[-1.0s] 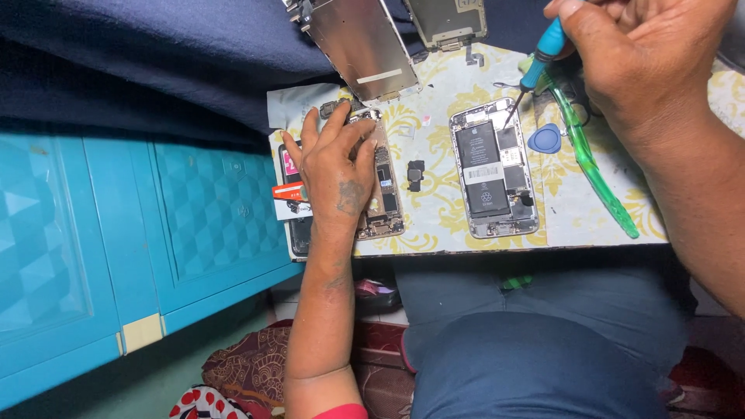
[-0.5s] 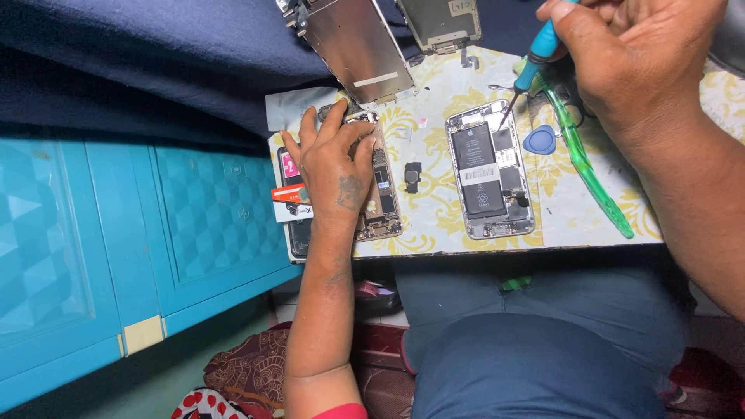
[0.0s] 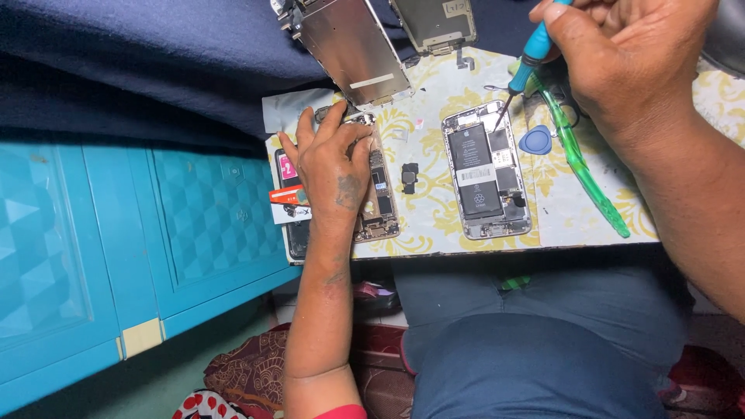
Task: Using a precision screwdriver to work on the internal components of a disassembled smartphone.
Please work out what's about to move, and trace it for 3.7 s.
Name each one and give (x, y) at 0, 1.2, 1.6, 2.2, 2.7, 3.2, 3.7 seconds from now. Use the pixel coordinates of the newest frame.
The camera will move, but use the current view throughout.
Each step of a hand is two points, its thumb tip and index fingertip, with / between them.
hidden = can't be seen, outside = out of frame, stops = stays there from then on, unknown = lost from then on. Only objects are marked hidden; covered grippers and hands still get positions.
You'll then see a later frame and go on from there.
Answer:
left hand: (364, 139)/(371, 134) (329, 133)/(334, 127) (441, 139)/(442, 138) (456, 140)/(447, 129) (455, 139)/(447, 99) (458, 146)/(440, 92) (467, 145)/(438, 99)
right hand: (538, 1)/(573, 11) (546, 1)/(551, 15) outside/(551, 14) (555, 0)/(557, 42) (572, 15)/outside (565, 20)/outside (566, 18)/outside

